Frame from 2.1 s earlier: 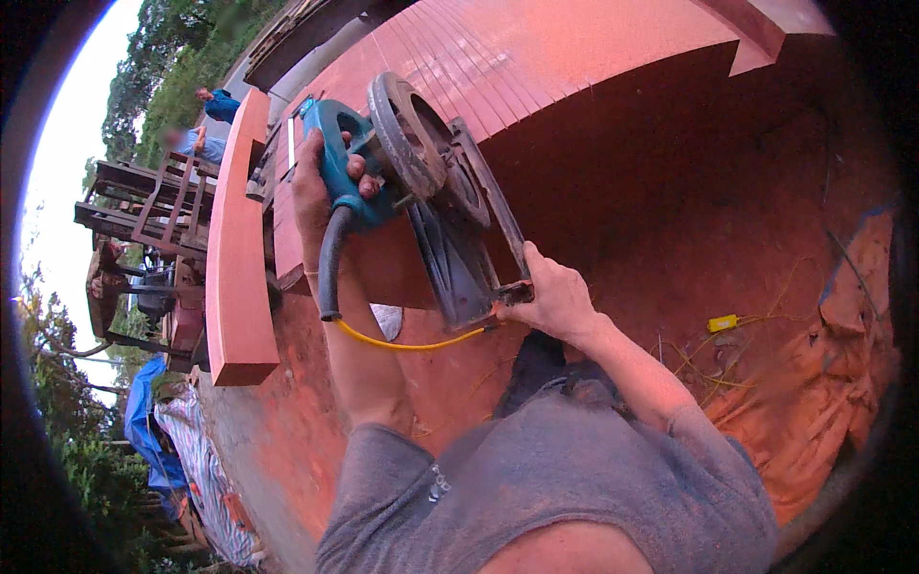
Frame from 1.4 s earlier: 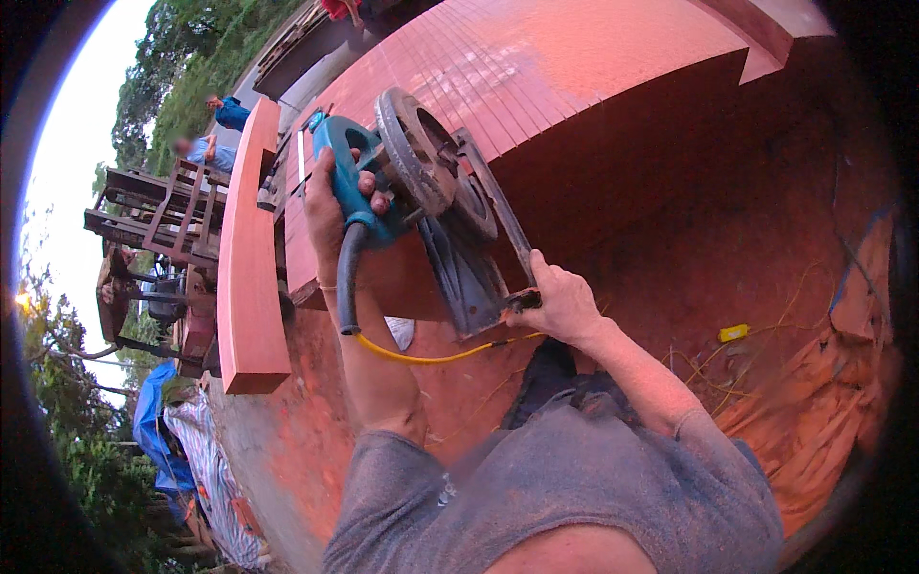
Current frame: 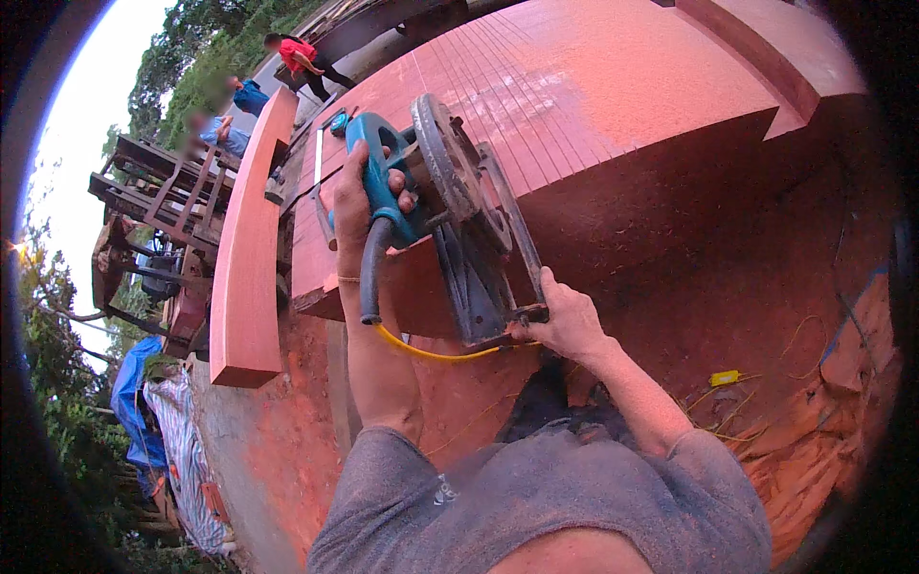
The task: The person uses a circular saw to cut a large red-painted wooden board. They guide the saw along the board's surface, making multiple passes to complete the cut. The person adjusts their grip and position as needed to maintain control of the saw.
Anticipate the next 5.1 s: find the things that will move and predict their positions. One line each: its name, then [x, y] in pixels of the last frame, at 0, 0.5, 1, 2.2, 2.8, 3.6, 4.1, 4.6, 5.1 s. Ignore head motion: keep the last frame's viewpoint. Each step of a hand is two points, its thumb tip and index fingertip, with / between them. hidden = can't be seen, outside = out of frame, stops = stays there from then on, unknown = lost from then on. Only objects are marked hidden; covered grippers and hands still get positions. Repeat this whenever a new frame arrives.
teal circular saw with yellow cord: [442, 201] [441, 189] [430, 169] [434, 146] [434, 134] [422, 119] [416, 112] [415, 100] [413, 93]
left hand: [356, 141]/[384, 149] [356, 130]/[382, 140] [360, 116]/[383, 128] [371, 85]/[394, 97] [372, 78]/[396, 83] [367, 68]/[388, 82] [365, 62]/[383, 74] [367, 53]/[384, 64] [368, 47]/[383, 57]
right hand: [512, 335]/[547, 269] [511, 321]/[543, 256] [504, 301]/[538, 237] [511, 263]/[531, 205] [508, 248]/[526, 187] [492, 229]/[519, 174] [484, 215]/[510, 162] [477, 198]/[502, 147] [470, 184]/[499, 137]

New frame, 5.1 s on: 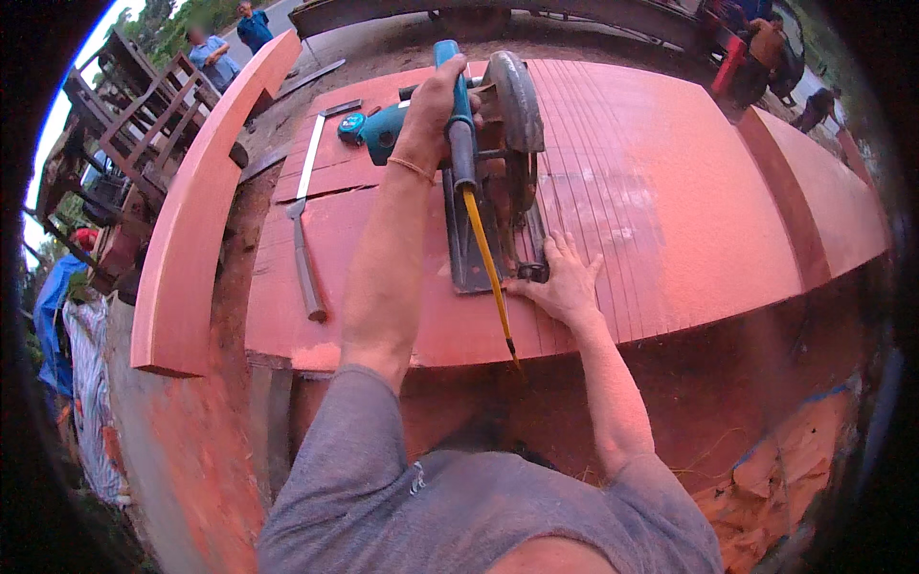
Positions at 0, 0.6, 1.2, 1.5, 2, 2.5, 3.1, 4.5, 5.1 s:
teal circular saw with yellow cord: [485, 148] [469, 131] [468, 115] [469, 105] [467, 94] [459, 92] [472, 89] [470, 59] [469, 46]
left hand: [458, 56]/[467, 79] [441, 45]/[451, 66] [433, 33]/[443, 54] [433, 28]/[444, 48] [436, 20]/[444, 40] [435, 22]/[443, 39] [452, 16]/[459, 27] outside/[468, 12] outside/[471, 7]
right hand: [506, 288]/[552, 237] [495, 273]/[539, 223] [489, 256]/[533, 208] [487, 242]/[528, 200] [485, 224]/[529, 181] [481, 216]/[522, 173] [490, 197]/[525, 163] [488, 157]/[509, 133] [479, 132]/[504, 116]

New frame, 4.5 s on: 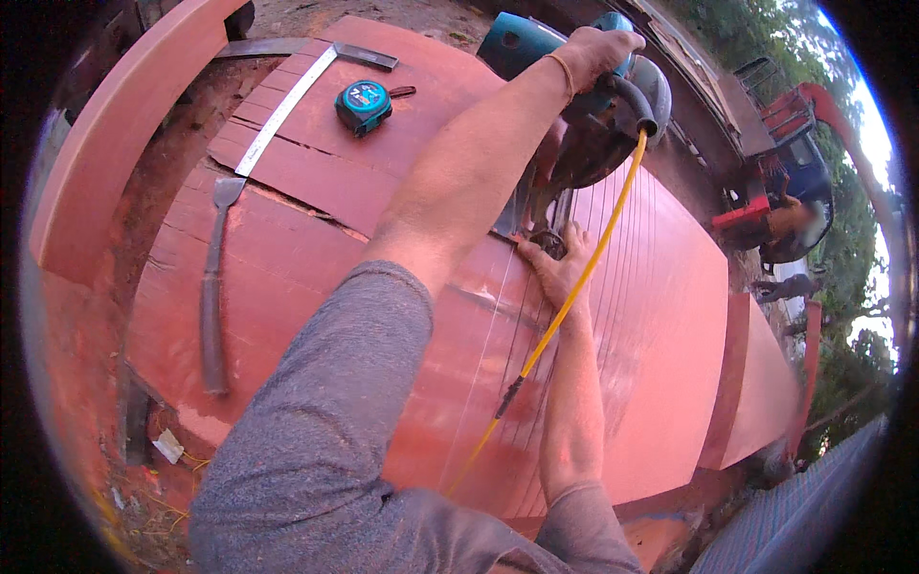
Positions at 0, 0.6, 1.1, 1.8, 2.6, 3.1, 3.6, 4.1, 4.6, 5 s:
teal circular saw with yellow cord: [589, 115] [592, 90] [591, 78] [590, 68] [574, 66] [565, 52] [594, 85] [605, 142] [582, 307] [512, 457]
left hand: [642, 40]/[630, 58] [638, 29]/[622, 45] [636, 15]/[619, 30] [630, 12]/[616, 24] [602, 5]/[593, 15] outside [660, 97]/[645, 33] [657, 159]/[641, 70] [652, 401]/[679, 243] outside/[646, 506]
right hand: [520, 247]/[558, 225] [530, 207]/[564, 197] [535, 186]/[565, 176] [537, 173]/[580, 167] [523, 162]/[574, 158] [520, 164]/[565, 160] [538, 214]/[582, 192] [519, 283]/[576, 276] [489, 393]/[564, 377] [452, 470]/[523, 447]

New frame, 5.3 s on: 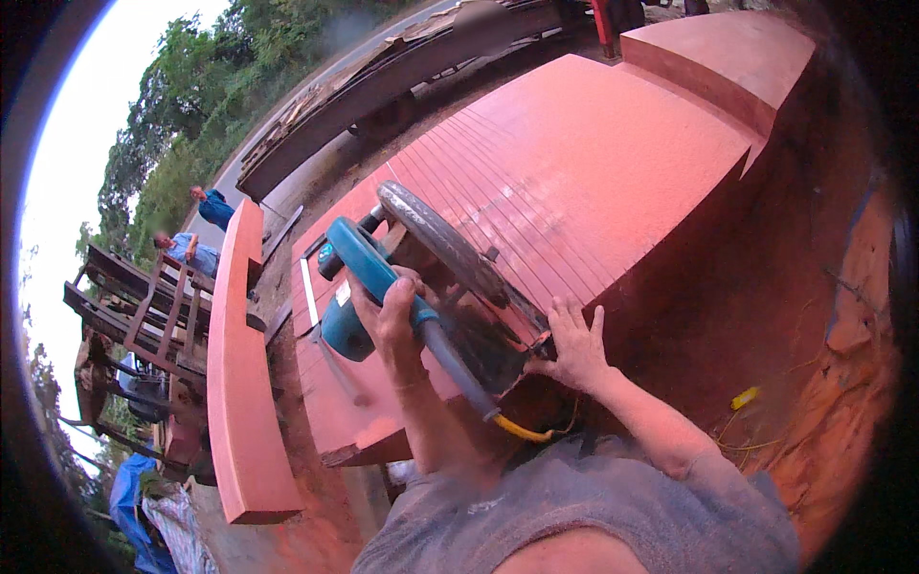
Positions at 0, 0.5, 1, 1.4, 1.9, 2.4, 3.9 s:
teal circular saw with yellow cord: [416, 287] [465, 270] [488, 243] [499, 244] [491, 257] [483, 260] [470, 258]
left hand: [407, 278]/[373, 243] [464, 279]/[426, 229] [481, 247]/[451, 184] [496, 262]/[455, 187] [485, 254]/[458, 195] [458, 239]/[449, 199] [430, 237]/[428, 203]
right hand: [528, 367]/[553, 306] [535, 376]/[571, 324] [539, 376]/[586, 330] [552, 370]/[576, 335] [535, 377]/[570, 329] [531, 381]/[579, 334] [550, 372]/[582, 319]

